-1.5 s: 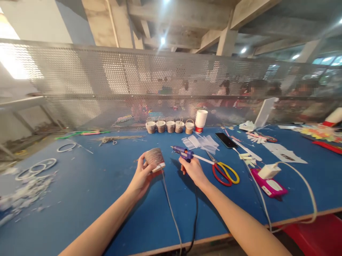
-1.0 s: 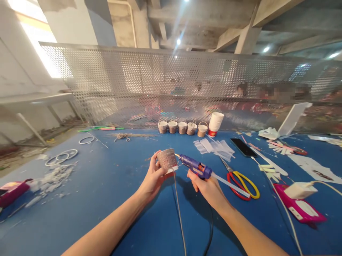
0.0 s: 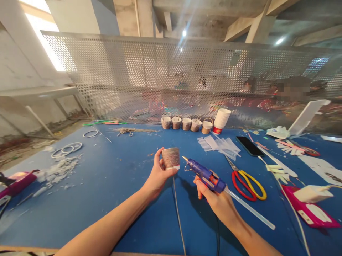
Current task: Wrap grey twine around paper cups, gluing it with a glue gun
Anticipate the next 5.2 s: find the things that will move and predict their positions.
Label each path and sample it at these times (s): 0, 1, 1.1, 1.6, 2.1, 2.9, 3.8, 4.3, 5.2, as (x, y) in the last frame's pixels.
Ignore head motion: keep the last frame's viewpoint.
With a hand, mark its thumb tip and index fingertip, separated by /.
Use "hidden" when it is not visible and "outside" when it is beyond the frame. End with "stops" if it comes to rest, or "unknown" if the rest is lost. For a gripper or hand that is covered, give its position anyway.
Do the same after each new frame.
blue hot glue gun: (206, 176) (196, 185) (196, 185) (194, 187) (195, 187) (209, 166) (200, 160) stops
grey twine strand: (178, 213) (177, 209) (177, 210) (177, 210) (177, 210) (180, 208) (180, 209) (180, 210) (181, 202)
left hand: (179, 169)/(164, 149) (176, 169)/(166, 147) (176, 169)/(167, 147) (177, 168)/(166, 147) (177, 168)/(165, 147) (173, 165)/(164, 148) (175, 168)/(166, 149) (177, 169)/(167, 150) (179, 166)/(169, 149)
right hand: (197, 179)/(198, 183) (191, 186)/(198, 197) (190, 187)/(197, 197) (189, 188)/(194, 197) (190, 188)/(194, 196) (193, 172)/(196, 172) (185, 165)/(189, 164) (184, 166)/(190, 165) (185, 168)/(188, 167)

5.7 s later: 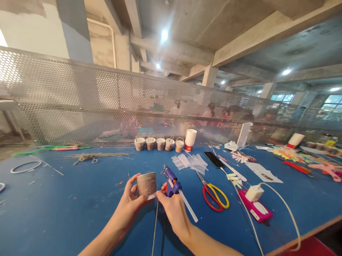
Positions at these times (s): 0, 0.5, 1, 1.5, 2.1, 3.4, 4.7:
twine-wrapped paper cup: (147, 185) (144, 183) (143, 179) (145, 182) (148, 183) (147, 185) (147, 187)
blue hot glue gun: (172, 182) (164, 192) (165, 196) (183, 218) (175, 217) (171, 222) (172, 222)
grey twine strand: (155, 228) (148, 234) (148, 225) (147, 251) (150, 255) outside outside
left hand: (150, 191)/(141, 175) (148, 189)/(136, 175) (148, 187)/(135, 175) (148, 191)/(137, 175) (150, 195)/(140, 174) (149, 197)/(140, 174) (144, 201)/(142, 174)
right hand: (159, 191)/(163, 187) (150, 205)/(153, 200) (157, 211)/(156, 202) (173, 224)/(171, 220) (169, 223)/(175, 235) (168, 226)/(171, 238) (168, 226)/(175, 242)

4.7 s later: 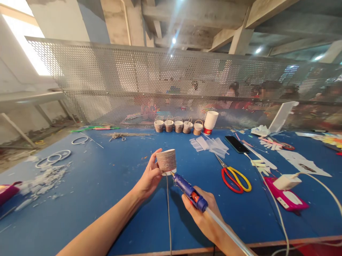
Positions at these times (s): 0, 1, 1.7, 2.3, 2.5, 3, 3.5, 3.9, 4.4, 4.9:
twine-wrapped paper cup: (167, 161) (166, 164) (165, 165) (166, 166) (167, 166) (167, 166) (166, 167) (159, 153) (161, 153) (161, 155)
blue hot glue gun: (190, 192) (192, 193) (196, 190) (197, 192) (192, 196) (197, 196) (199, 192) (203, 148) (177, 150) (180, 156)
grey twine strand: (169, 215) (167, 216) (164, 216) (165, 217) (166, 217) (166, 218) (165, 215) (162, 201) (165, 196) (169, 214)
left hand: (164, 172)/(162, 151) (162, 172)/(164, 151) (159, 174)/(165, 150) (159, 175)/(166, 152) (160, 174)/(165, 152) (160, 174)/(166, 152) (159, 174)/(166, 150) (156, 162)/(158, 144) (160, 161)/(157, 144) (165, 166)/(153, 147)
right hand: (186, 194)/(192, 206) (186, 196)/(191, 208) (189, 194)/(196, 207) (189, 196)/(196, 209) (186, 199)/(193, 212) (188, 198)/(197, 212) (191, 195)/(199, 211) (192, 150)/(190, 161) (173, 151)/(175, 153) (181, 164)/(184, 157)

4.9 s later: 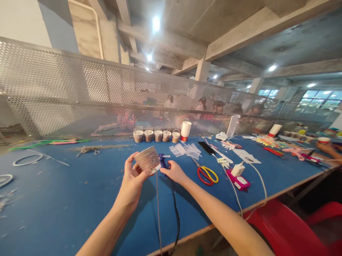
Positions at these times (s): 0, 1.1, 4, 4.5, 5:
twine-wrapped paper cup: (148, 161) (137, 205) (139, 192) (142, 189) (141, 179)
grey twine strand: (159, 212) (150, 216) (156, 221) (158, 223) (159, 224)
left hand: (153, 168)/(139, 155) (141, 216)/(124, 202) unknown
right hand: (164, 171)/(167, 164) (153, 216)/(148, 221) (148, 189)/(145, 196) (151, 187)/(147, 193) (153, 178)/(149, 185)

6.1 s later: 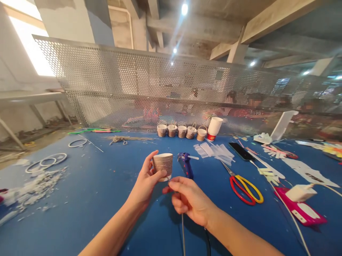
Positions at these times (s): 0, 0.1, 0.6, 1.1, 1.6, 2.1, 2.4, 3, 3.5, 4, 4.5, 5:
twine-wrapped paper cup: (163, 166) (165, 167) (168, 170) (169, 169) (168, 169) (169, 169) (169, 169) (169, 170) (167, 165) (162, 163) (164, 164) (166, 165)
blue hot glue gun: (185, 164) (185, 164) (185, 164) (185, 164) (185, 164) (185, 164) (185, 164) (185, 164) (185, 164) (185, 164) (186, 160) (212, 170)
grey twine strand: (183, 229) (188, 226) (192, 227) (191, 223) (191, 224) (191, 227) (191, 228) (191, 228) (190, 226) (174, 206) (176, 216) (177, 220)
left hand: (167, 170)/(158, 151) (168, 171)/(160, 154) (168, 176)/(163, 159) (172, 175)/(164, 161) (173, 177)/(163, 158) (172, 178)/(163, 154) (174, 177)/(163, 154) (172, 177)/(163, 156) (170, 175)/(158, 154) (167, 170)/(156, 155) (168, 170)/(158, 156) (169, 172)/(159, 156)
right hand: (169, 182)/(171, 185) (170, 183)/(173, 184) (175, 180)/(176, 186) (177, 176)/(177, 181) (175, 178)/(178, 183) (174, 179)/(179, 184) (176, 179)/(178, 184) (174, 179)/(179, 184) (178, 180)/(176, 182) (185, 244)/(172, 246) (181, 165)/(183, 161) (203, 178)/(204, 179)

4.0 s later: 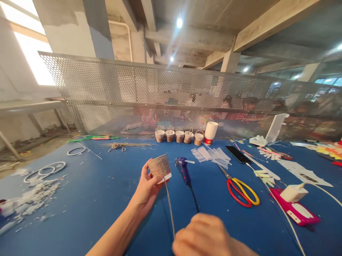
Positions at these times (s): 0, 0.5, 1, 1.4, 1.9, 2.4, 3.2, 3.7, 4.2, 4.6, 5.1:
blue hot glue gun: (183, 169) (183, 165) (206, 173) (196, 197) (193, 199) (195, 197) (198, 197) (197, 198) (195, 199) (195, 200) (198, 196)
grey twine strand: (170, 210) (173, 221) (174, 224) (174, 224) (174, 225) (174, 224) (173, 224) (171, 225) stops
left hand: (164, 174)/(154, 160) (165, 175)/(155, 161) (166, 177)/(157, 161) (167, 179)/(155, 161) (168, 180)/(156, 160) (167, 180)/(155, 160) (166, 181)/(159, 161) (165, 182)/(160, 160) stops
right hand: (181, 247)/(169, 249) (179, 170)/(180, 165) (199, 181)/(200, 183) (190, 203)/(193, 212) (187, 202)/(191, 212) (190, 200)/(192, 210) (191, 199)/(196, 213) (190, 200)/(197, 214) (188, 202)/(196, 215) (189, 202)/(195, 216) (190, 200)/(200, 217)

